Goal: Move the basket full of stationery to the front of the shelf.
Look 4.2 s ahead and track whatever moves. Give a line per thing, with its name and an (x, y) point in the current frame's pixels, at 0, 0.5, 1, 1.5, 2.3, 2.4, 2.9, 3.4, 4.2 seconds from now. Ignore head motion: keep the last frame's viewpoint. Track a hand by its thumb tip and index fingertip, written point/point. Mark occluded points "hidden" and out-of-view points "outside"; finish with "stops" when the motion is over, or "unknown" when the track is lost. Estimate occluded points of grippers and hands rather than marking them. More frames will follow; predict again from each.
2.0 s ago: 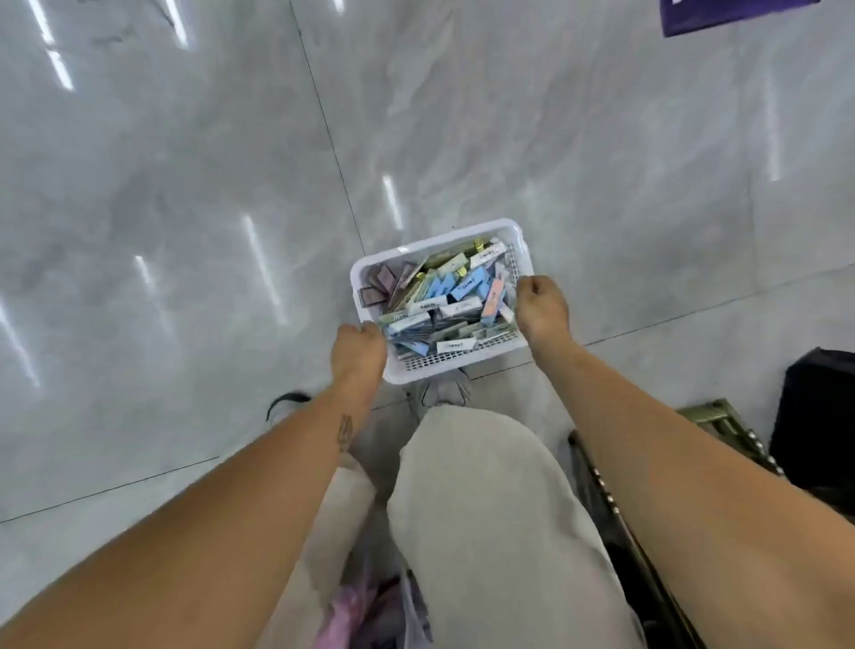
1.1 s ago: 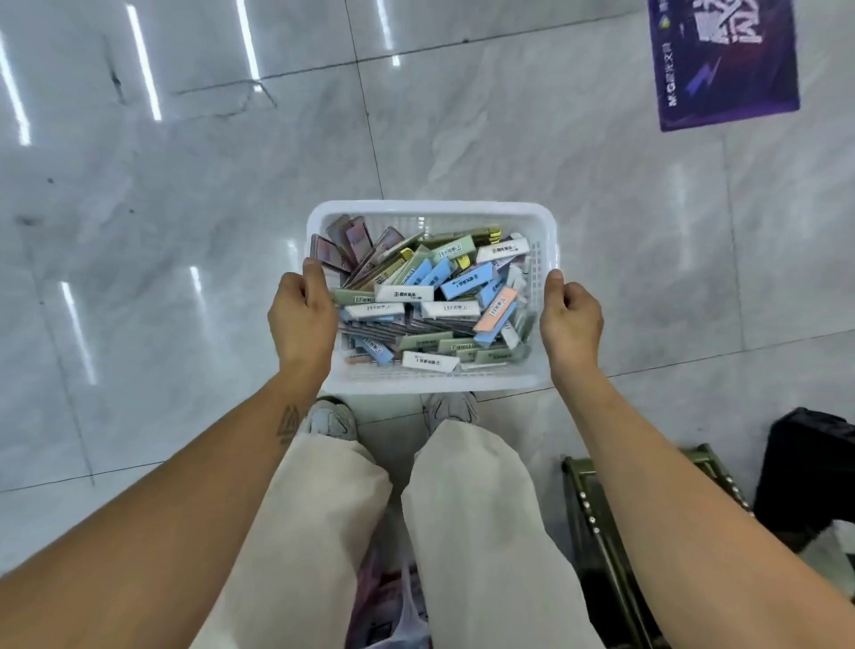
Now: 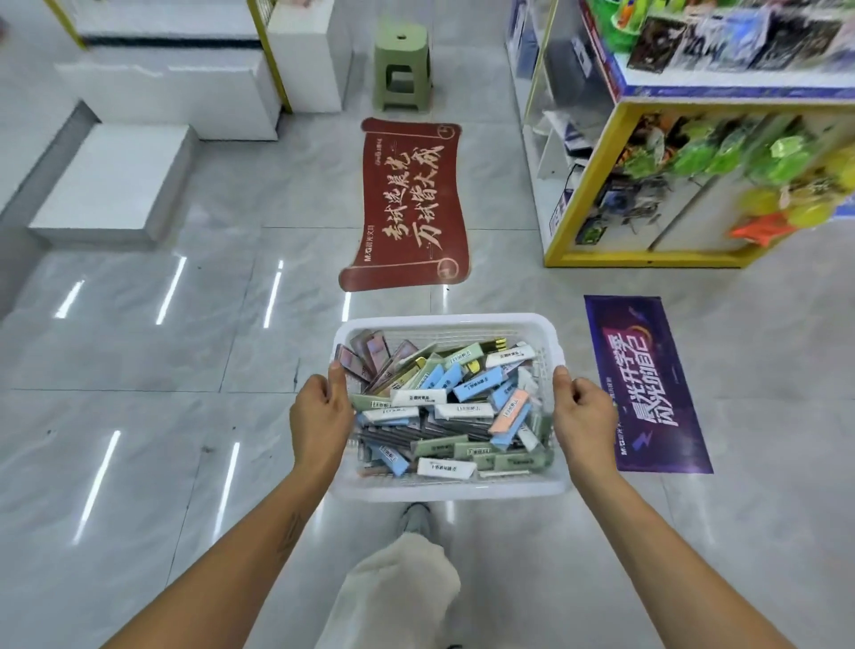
white plastic basket of stationery: (449, 407) (437, 225) (443, 64) outside outside outside outside outside (491, 35)
left hand: (333, 362)/(338, 404) (342, 184)/(348, 209) (369, 36)/(373, 55) outside outside outside outside outside (499, 14)/(490, 13)
right hand: (565, 368)/(565, 410) (525, 178)/(526, 210) (513, 29)/(513, 54) outside outside outside outside outside (502, 46)/(492, 52)

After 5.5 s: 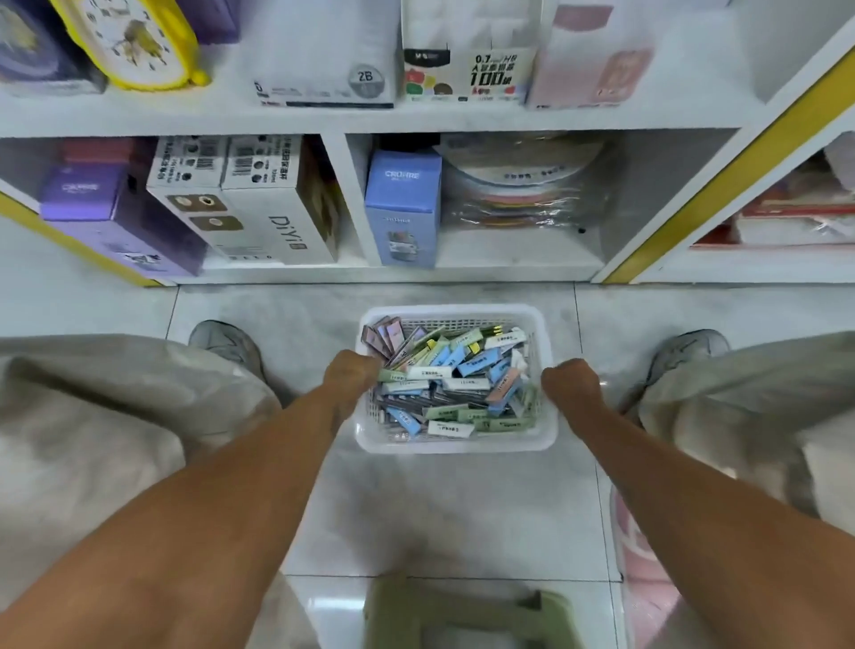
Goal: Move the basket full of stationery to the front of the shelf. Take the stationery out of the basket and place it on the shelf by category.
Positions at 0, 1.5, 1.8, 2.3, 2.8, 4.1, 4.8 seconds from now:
bunch of pencil lead cases: hidden (461, 355) (467, 355) (457, 352) (446, 324) outside outside
dark gray lead case: hidden hidden hidden (495, 360) (473, 350) outside outside
left hand: (371, 369)/(372, 374) (468, 410)/(466, 340) (463, 397)/(463, 356) (453, 381)/(450, 359) (457, 356)/(450, 337) outside outside
right hand: (551, 377)/(551, 385) (502, 378)/(498, 363) (505, 375)/(504, 356) (524, 371)/(512, 351) (506, 346)/(495, 333) outside outside

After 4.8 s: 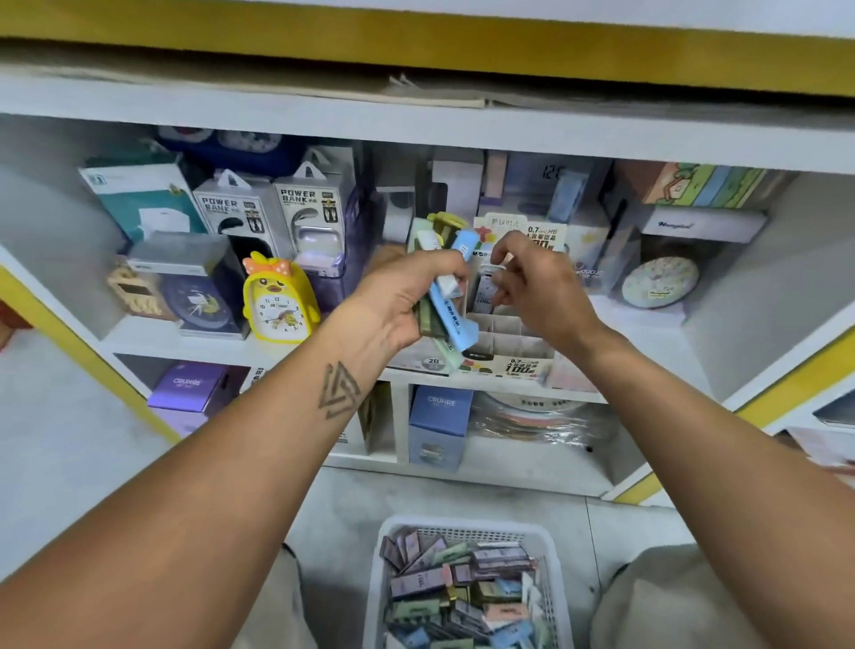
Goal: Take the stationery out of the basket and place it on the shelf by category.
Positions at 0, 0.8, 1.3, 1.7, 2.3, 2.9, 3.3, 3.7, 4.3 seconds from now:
bunch of pencil lead cases: (444, 284) (438, 260) (441, 272) (442, 270) (424, 268) (397, 267) (327, 277) (283, 285) (281, 278)
blue lead case: hidden (461, 303) (509, 258) (488, 261) (526, 278) (499, 293) (403, 315) (377, 351) (358, 277)
pale green lead case: hidden hidden hidden hidden (463, 291) (436, 293) (366, 303) (319, 312) (319, 303)
white lead case: (440, 265) (430, 253) (436, 260) (438, 256) (420, 251) (392, 250) (321, 258) (272, 268) (273, 262)
blue lead case: (464, 245) (449, 223) (452, 231) (455, 228) (435, 226) (408, 227) (338, 233) (287, 242) (285, 238)
blue lead case: hidden hidden (459, 318) (455, 322) (432, 310) (404, 309) (336, 322) (288, 328) (293, 322)
clear plastic display tray: (425, 351) (425, 351) (425, 351) (425, 351) (425, 351) (425, 351) (425, 351) (425, 351) (403, 340)
left hand: (468, 275)/(459, 266) (460, 252)/(455, 248) (480, 261)/(458, 257) (474, 270)/(470, 256) (453, 265)/(444, 257) (425, 264)/(417, 256) (354, 273)/(339, 264) (304, 283)/(292, 271) (308, 273)/(296, 261)
right hand: (510, 273)/(493, 269) (488, 322)/(478, 317) (524, 277)/(516, 274) (494, 295)/(495, 294) (528, 271)/(520, 250) (524, 297)/(504, 283) (422, 304)/(411, 310) (388, 334)/(377, 335) (378, 269)/(374, 265)

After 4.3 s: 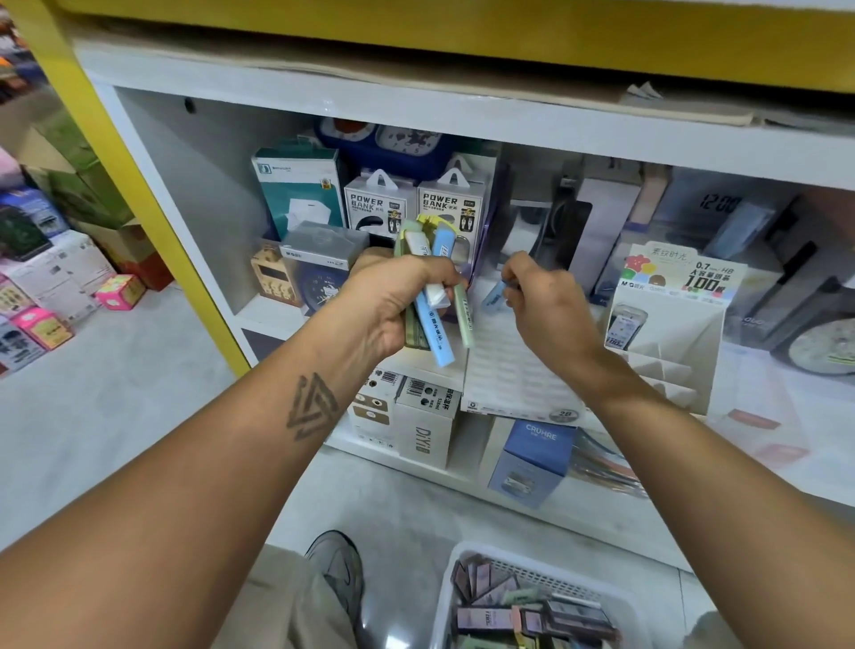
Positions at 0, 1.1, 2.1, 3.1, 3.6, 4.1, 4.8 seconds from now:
bunch of pencil lead cases: (430, 285) (430, 288) (441, 290) (421, 297) (432, 298) (443, 300) (459, 312)
pale green lead case: (464, 316) (465, 315) (501, 334) (474, 357) (491, 362) (507, 374) (514, 369)
white lead case: (426, 268) (425, 267) (437, 268) (423, 278) (433, 276) (443, 278) (459, 288)
blue lead case: (442, 245) (441, 245) (458, 247) (442, 258) (454, 258) (464, 263) (484, 272)
blue lead case: (434, 331) (435, 331) (449, 330) (425, 340) (435, 342) (445, 343) (462, 352)
left hand: (461, 284)/(445, 269) (462, 289)/(437, 272) (477, 291)/(467, 278) (450, 302)/(433, 287) (462, 304)/(447, 288) (475, 306)/(454, 287) (491, 312)/(487, 299)
right hand: (514, 287)/(511, 282) (506, 408)/(508, 377) (505, 330)/(502, 320) (483, 349)/(480, 342) (499, 350)/(492, 344) (515, 360)/(505, 355) (517, 395)/(510, 344)

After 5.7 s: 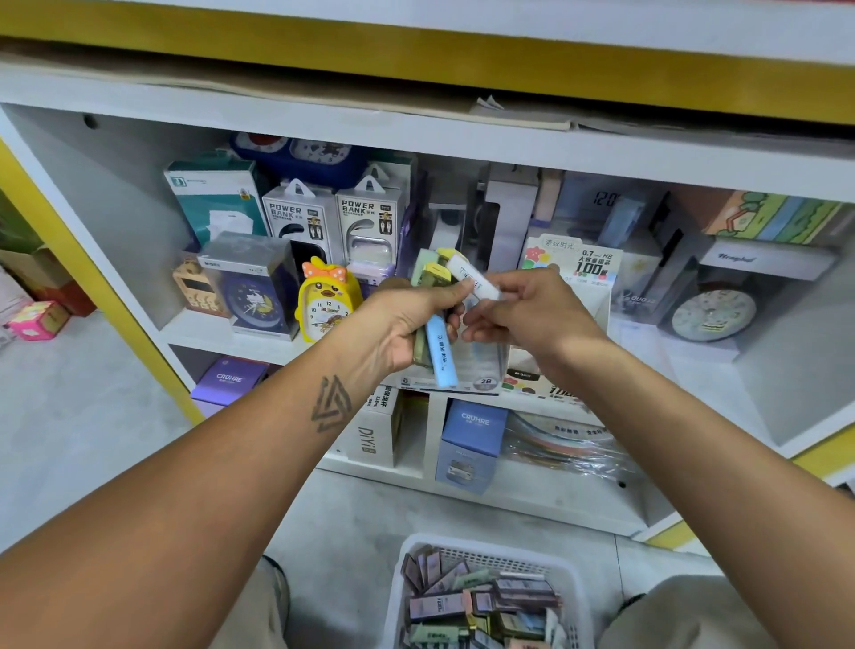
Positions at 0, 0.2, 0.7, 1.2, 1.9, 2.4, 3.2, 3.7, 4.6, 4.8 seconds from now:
bunch of pencil lead cases: (433, 310) (437, 311) (407, 301) (395, 301) (383, 297) (369, 293) (372, 287) (386, 287) (352, 286) (356, 281)
white lead case: (474, 278) (491, 282) (492, 316) (470, 352) (458, 364) stops
blue lead case: (459, 323) (472, 335) (455, 337) (455, 337) (455, 337) (443, 327) (441, 310) (474, 329) (407, 363) (408, 359)
blue lead case: (441, 352) (438, 352) (414, 336) (402, 338) (390, 338) (377, 333) (378, 325) (394, 326) (362, 326) (368, 325)
left hand: (476, 295)/(467, 301) (466, 304)/(460, 305) (435, 287)/(433, 291) (424, 288)/(423, 289) (413, 286)/(412, 288) (402, 281)/(400, 283) (401, 273)/(400, 275) (417, 275)/(413, 275) (384, 275)/(378, 275) (389, 273)/(382, 273)
right hand: (477, 312)/(463, 298) (502, 297)/(485, 292) (522, 309)/(503, 298) (492, 327)/(473, 325) (478, 300)/(464, 300) (455, 339)/(458, 339) (455, 310)/(453, 300) (493, 313)/(483, 299) (411, 346)/(397, 345) (397, 322)/(385, 317)

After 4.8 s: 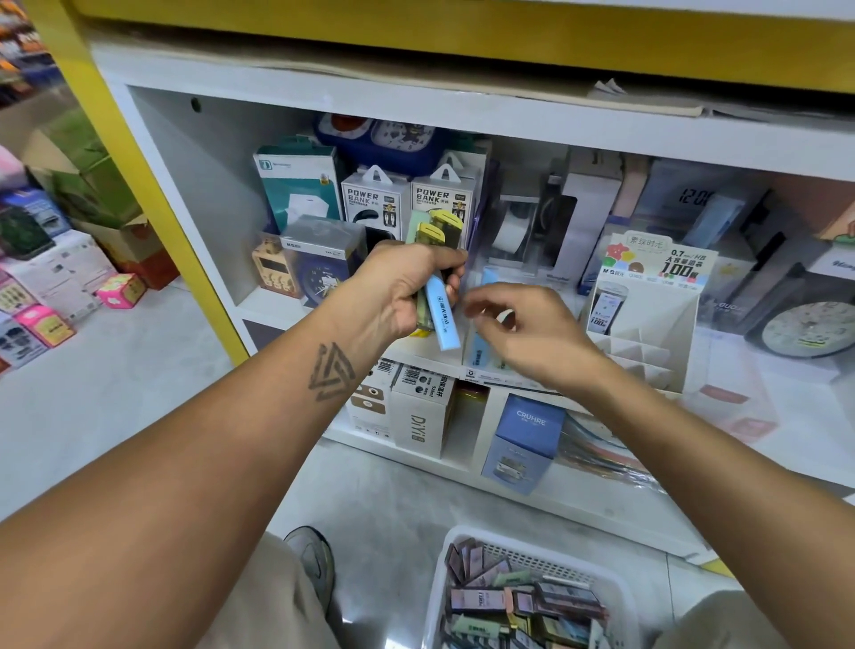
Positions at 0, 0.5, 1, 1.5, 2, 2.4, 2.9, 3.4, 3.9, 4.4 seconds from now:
bunch of pencil lead cases: (434, 270) (450, 266) (431, 269) (428, 277) (429, 280) (440, 280) (469, 288) (530, 310) (592, 317) (592, 276)
blue lead case: (442, 314) (500, 312) (498, 297) (486, 330) (484, 333) (484, 333) hidden hidden hidden hidden
yellow-capped olive lead case: hidden hidden hidden hidden hidden hidden (469, 295) (528, 317) (591, 327) (644, 321)
left hand: (467, 264)/(461, 263) (480, 254)/(475, 258) (459, 259)/(456, 261) (457, 271)/(453, 269) (460, 271)/(454, 269) (480, 267)/(474, 269) (506, 264)/(497, 275) (559, 245)/(567, 295) (623, 263)/(614, 304) (618, 261)/(612, 281)
right hand: (473, 313)/(460, 308) (499, 327)/(488, 298) (513, 284)/(500, 269) (489, 313)/(493, 314) (484, 323)/(472, 325) (492, 333)/(492, 319) (521, 352)/(524, 354) (559, 263)/(573, 265) (605, 282)/(621, 279) (678, 304)/(677, 276)

